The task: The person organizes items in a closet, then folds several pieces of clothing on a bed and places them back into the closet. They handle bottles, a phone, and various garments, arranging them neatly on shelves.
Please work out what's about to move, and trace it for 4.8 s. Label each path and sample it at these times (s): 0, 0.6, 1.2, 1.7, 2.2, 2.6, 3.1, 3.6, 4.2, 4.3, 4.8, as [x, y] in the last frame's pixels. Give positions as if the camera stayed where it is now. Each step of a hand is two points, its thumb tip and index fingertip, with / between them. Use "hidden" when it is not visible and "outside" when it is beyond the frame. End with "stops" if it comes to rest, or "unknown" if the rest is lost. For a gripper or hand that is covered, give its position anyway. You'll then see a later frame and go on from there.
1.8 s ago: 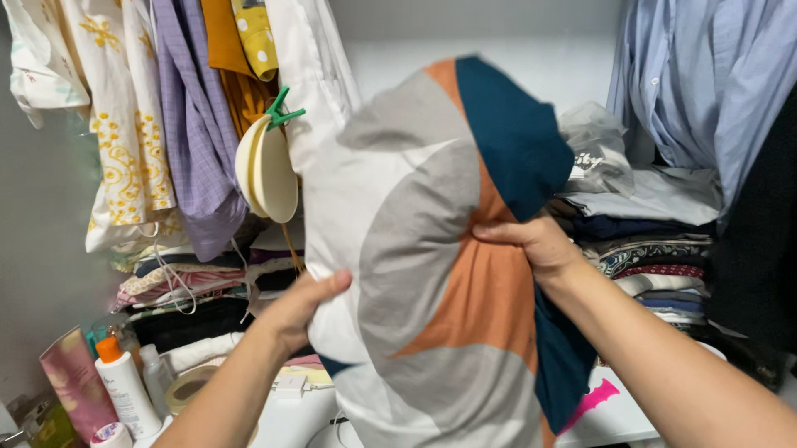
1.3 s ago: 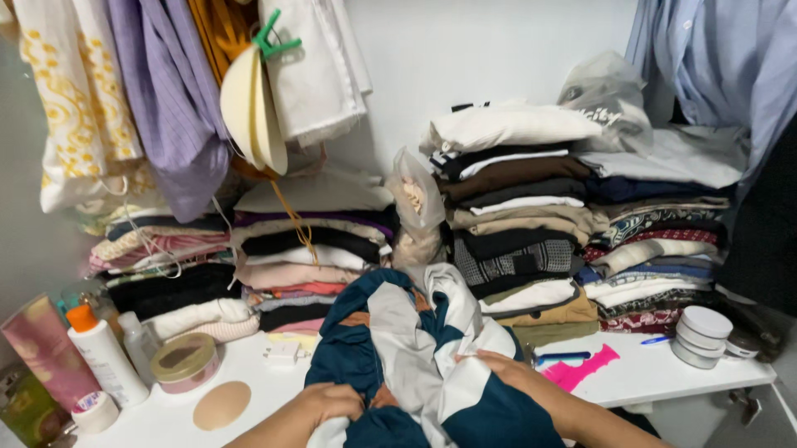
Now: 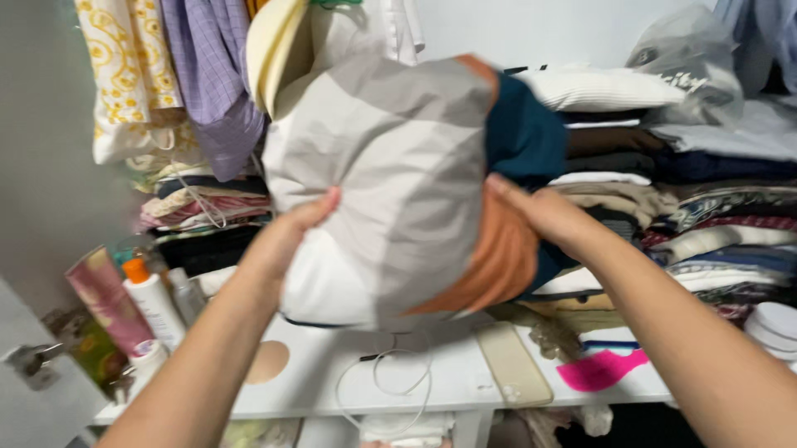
grey, teal and orange patterned cloth: [405, 193] [194, 216] [338, 202] [483, 154] [399, 187] [384, 231] [390, 222] [382, 240] [435, 221] [452, 221] [415, 275]
white charging cable: [386, 386] [373, 396] [579, 62] [533, 49] stops
phone in a cream case: [513, 363] [513, 363] [513, 363] [513, 363] [513, 363] [515, 378] [603, 145] [658, 9] [610, 71] stops
left hand: [335, 194]/[357, 207] [110, 213]/[117, 211] [248, 171]/[271, 197] [392, 125]/[403, 151] [323, 161]/[341, 180] [306, 206]/[320, 225] [314, 193]/[332, 216] [288, 213]/[293, 234] [320, 189]/[353, 212] [324, 190]/[363, 211] [299, 273]/[337, 283]
right hand: [495, 199]/[502, 220] [388, 370]/[375, 355] [597, 4]/[594, 8] [589, 13]/outside [534, 273]/[533, 272] [485, 325]/[480, 312] [661, 139]/[652, 134] [702, 8]/[694, 17] [552, 171]/[553, 217] [543, 209]/[533, 252] [522, 258]/[513, 251]

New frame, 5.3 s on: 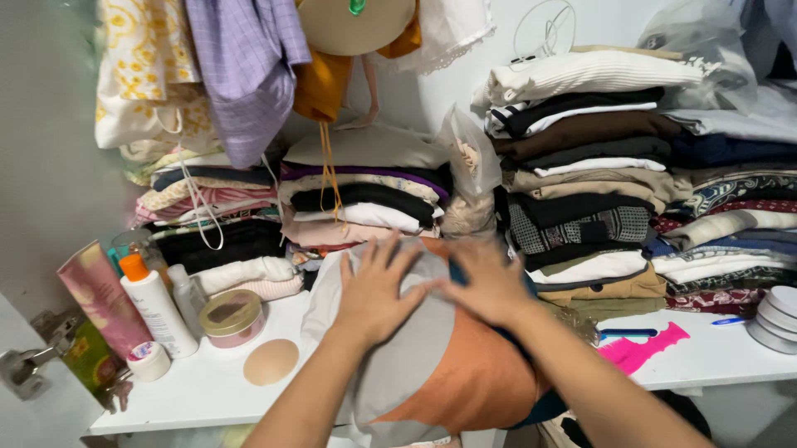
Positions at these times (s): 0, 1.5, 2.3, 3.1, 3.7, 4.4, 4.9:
grey, teal and orange patterned cloth: [430, 342] [415, 384] [420, 339] [402, 292] [399, 284] [402, 280] [389, 282]
stack of folded pink, black and purple clothes: [361, 193] [369, 215] [367, 203] [363, 186] [356, 180] stops
left hand: [413, 296]/[401, 256] [366, 315]/[358, 319] [411, 421]/[412, 320] [398, 312]/[389, 270] [386, 320]/[390, 273] [340, 305]/[352, 278] [330, 296]/[338, 279]
right hand: [443, 291]/[449, 252] [405, 282]/[399, 286] [402, 251]/[394, 259] [401, 236]/[394, 239] [395, 242]/[391, 237] [444, 281]/[458, 268] [425, 287]/[435, 281]

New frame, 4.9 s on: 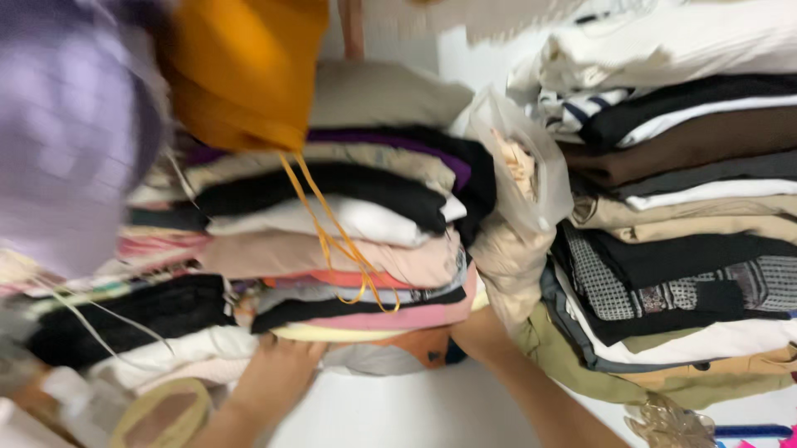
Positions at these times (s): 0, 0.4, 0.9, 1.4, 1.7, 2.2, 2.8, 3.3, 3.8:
grey, teal and orange patterned cloth: [392, 351] [387, 372] stops
stack of folded pink, black and purple clothes: [342, 224] [354, 231] [380, 243] [361, 241] [352, 233] [328, 232] [336, 230] stops
left hand: [312, 369]/[322, 342] [295, 220]/[253, 187] [362, 245]/[313, 178] [358, 279]/[329, 195] [394, 295]/[364, 207] [443, 273]/[458, 216] [489, 374]/[525, 322] [490, 426]/[516, 360] outside/[671, 424]
right hand: [439, 345]/[450, 332] [471, 168]/[498, 144] [380, 181]/[372, 95] [357, 167]/[331, 125] [377, 194]/[358, 97] [646, 258]/[641, 192] outside outside outside

